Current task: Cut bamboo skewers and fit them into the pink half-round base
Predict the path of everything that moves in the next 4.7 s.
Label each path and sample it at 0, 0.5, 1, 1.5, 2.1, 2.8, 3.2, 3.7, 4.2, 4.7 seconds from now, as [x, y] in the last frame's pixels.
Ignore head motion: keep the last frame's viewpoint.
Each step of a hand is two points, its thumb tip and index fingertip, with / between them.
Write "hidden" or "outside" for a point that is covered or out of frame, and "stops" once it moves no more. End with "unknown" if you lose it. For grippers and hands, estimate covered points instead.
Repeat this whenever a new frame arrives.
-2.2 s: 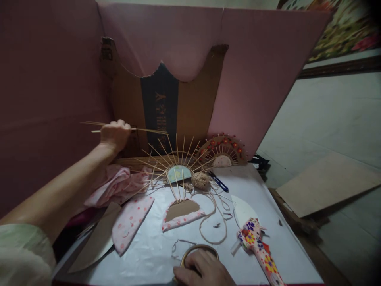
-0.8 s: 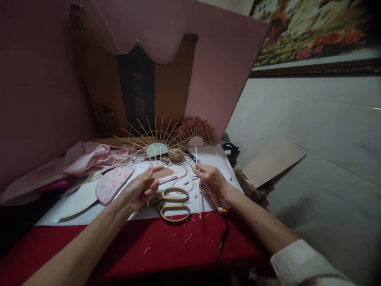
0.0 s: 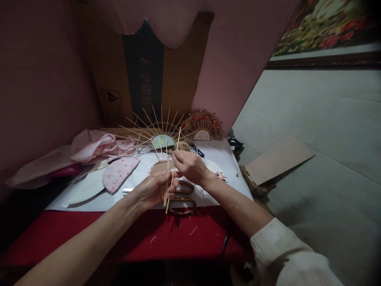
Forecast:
bunch of bamboo skewers: [170, 180] [147, 157] [144, 141] [181, 151] [184, 156] [181, 165] [179, 165] [200, 132] [198, 146] [201, 144]
left hand: [176, 173]/[180, 176] [156, 160]/[157, 164] [165, 162]/[169, 170] [179, 175]/[176, 190] [180, 177]/[182, 190] [179, 174]/[179, 185] [179, 174]/[179, 185] [176, 168]/[179, 166] [171, 164]/[174, 169] [175, 169]/[175, 172]
right hand: [175, 161]/[173, 160] [185, 163]/[165, 168] [190, 159]/[168, 160] [172, 166]/[168, 172] [174, 169]/[177, 177] [177, 166]/[179, 178] [174, 169]/[177, 175] [185, 153]/[186, 159] [190, 160]/[191, 165] [193, 157]/[195, 163]

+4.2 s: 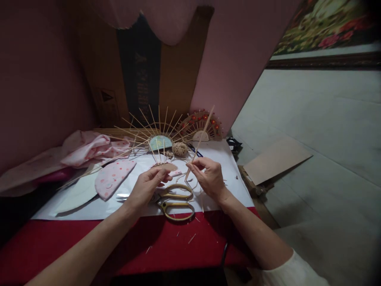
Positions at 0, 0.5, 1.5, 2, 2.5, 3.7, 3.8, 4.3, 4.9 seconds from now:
gold-handled scissors: [166, 202] [166, 202] [166, 202] [164, 202] [178, 186] [171, 190] [171, 190] [170, 192] [171, 194]
bunch of bamboo skewers: [197, 149] [200, 147] [190, 169] [164, 152] [148, 144] [163, 168] [163, 168] [162, 172] [156, 169]
left hand: [168, 169]/[172, 173] [172, 174]/[173, 177] [189, 183]/[185, 189] [164, 164]/[164, 171] [146, 158]/[148, 166] [158, 175]/[157, 186] [158, 176]/[156, 187] [155, 178]/[153, 189] [153, 173]/[151, 185]
right hand: [189, 164]/[190, 169] [192, 160]/[193, 167] [179, 177]/[184, 183] [178, 201]/[172, 196] [192, 196]/[178, 177] [172, 198]/[175, 197] [171, 199]/[174, 197] [160, 199]/[169, 199] [157, 202]/[166, 199]

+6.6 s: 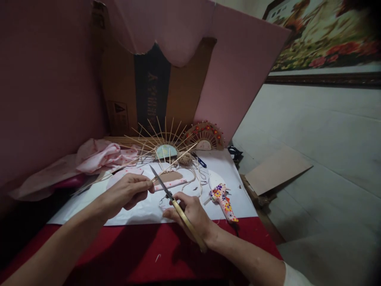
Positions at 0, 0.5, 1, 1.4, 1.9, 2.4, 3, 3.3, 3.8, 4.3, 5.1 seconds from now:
gold-handled scissors: [174, 204] [176, 200] [171, 203] [170, 206] [170, 212] [169, 211] [165, 212] [166, 211] [180, 214] [160, 219] [178, 226]
bunch of bamboo skewers: [158, 176] [164, 176] [157, 177] [154, 176] [155, 184] [152, 179] [148, 180] [149, 179] [145, 178] [163, 173] [185, 212]
left hand: [156, 181]/[153, 194] [160, 182]/[157, 196] [154, 185]/[150, 196] [151, 182]/[147, 192] [150, 193]/[145, 205] [148, 188]/[143, 199] [144, 188]/[139, 200] [144, 186]/[140, 198] [141, 185]/[139, 197] [160, 179]/[159, 190] [180, 214]/[180, 233]
right hand: [161, 213]/[172, 211] [173, 207]/[168, 205] [163, 207]/[165, 210] [155, 214]/[165, 213] [155, 225]/[162, 218] [153, 224]/[163, 216] [152, 219]/[161, 219] [150, 222]/[160, 216] [176, 224]/[169, 220] [170, 223]/[165, 213] [197, 207]/[198, 206]

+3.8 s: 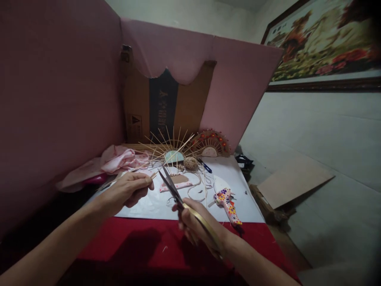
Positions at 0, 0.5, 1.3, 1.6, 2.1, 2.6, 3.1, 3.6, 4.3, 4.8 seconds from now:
gold-handled scissors: [184, 206] [168, 212] [176, 213] stops
bunch of bamboo skewers: [156, 174] [170, 170] [188, 201] [188, 203] [187, 201] [186, 211] [178, 191] [181, 199] [183, 174] [186, 171]
left hand: [153, 179]/[151, 189] [168, 175]/[167, 184] [184, 202]/[183, 217] [186, 204]/[184, 219] [187, 201]/[189, 216] [189, 213]/[179, 227] [184, 185]/[186, 196] [188, 189]/[192, 191] [185, 166]/[187, 169] [191, 166]/[192, 171]
right hand: [180, 210]/[175, 211] [176, 217]/[172, 207] [198, 197]/[199, 198] [198, 199]/[201, 200] [198, 195]/[198, 197] [197, 206]/[201, 212] [198, 187]/[194, 190] [181, 231]/[176, 231] [204, 174]/[191, 176] [207, 172]/[197, 173]

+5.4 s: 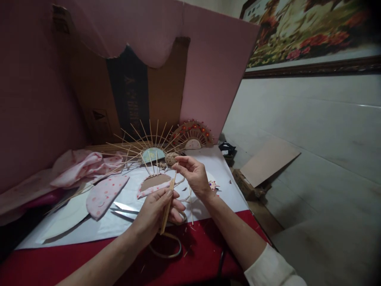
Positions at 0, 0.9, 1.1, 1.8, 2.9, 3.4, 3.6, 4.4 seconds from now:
bunch of bamboo skewers: [168, 202] [161, 208] [160, 207] [157, 207] [151, 194] [167, 200] [170, 204] [146, 181]
left hand: [176, 190]/[178, 196] [169, 187]/[173, 192] [168, 186]/[172, 192] [167, 185]/[170, 193] [149, 181]/[151, 181] [167, 202]/[176, 197] [169, 208]/[176, 211] [155, 179]/[154, 187]
right hand: [175, 165]/[176, 159] [173, 181]/[166, 173] [175, 182]/[164, 174] [175, 178]/[169, 169] [152, 205]/[155, 215] [175, 200]/[178, 207] [179, 208]/[183, 211] [166, 238]/[163, 226]

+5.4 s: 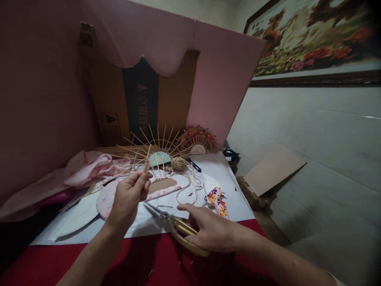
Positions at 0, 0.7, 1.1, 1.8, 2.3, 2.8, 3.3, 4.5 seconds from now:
gold-handled scissors: [174, 223] [202, 207] [194, 206] [192, 210] [185, 216] [186, 220] [187, 221] [191, 222]
bunch of bamboo skewers: [146, 170] [163, 186] [172, 193] [170, 200] [165, 199] [163, 196] [162, 196] [168, 194]
left hand: [152, 173]/[153, 178] [166, 185]/[167, 195] [172, 192]/[171, 205] [172, 199]/[170, 212] [167, 201]/[165, 212] [165, 195]/[163, 207] [162, 192]/[159, 209] [171, 196]/[165, 211]
right hand: [186, 246]/[176, 211] [202, 218]/[196, 212] [192, 218]/[188, 213] [191, 223]/[187, 216] [177, 223]/[182, 224] [171, 230]/[178, 220] [178, 230]/[177, 224] [179, 224]/[181, 225]

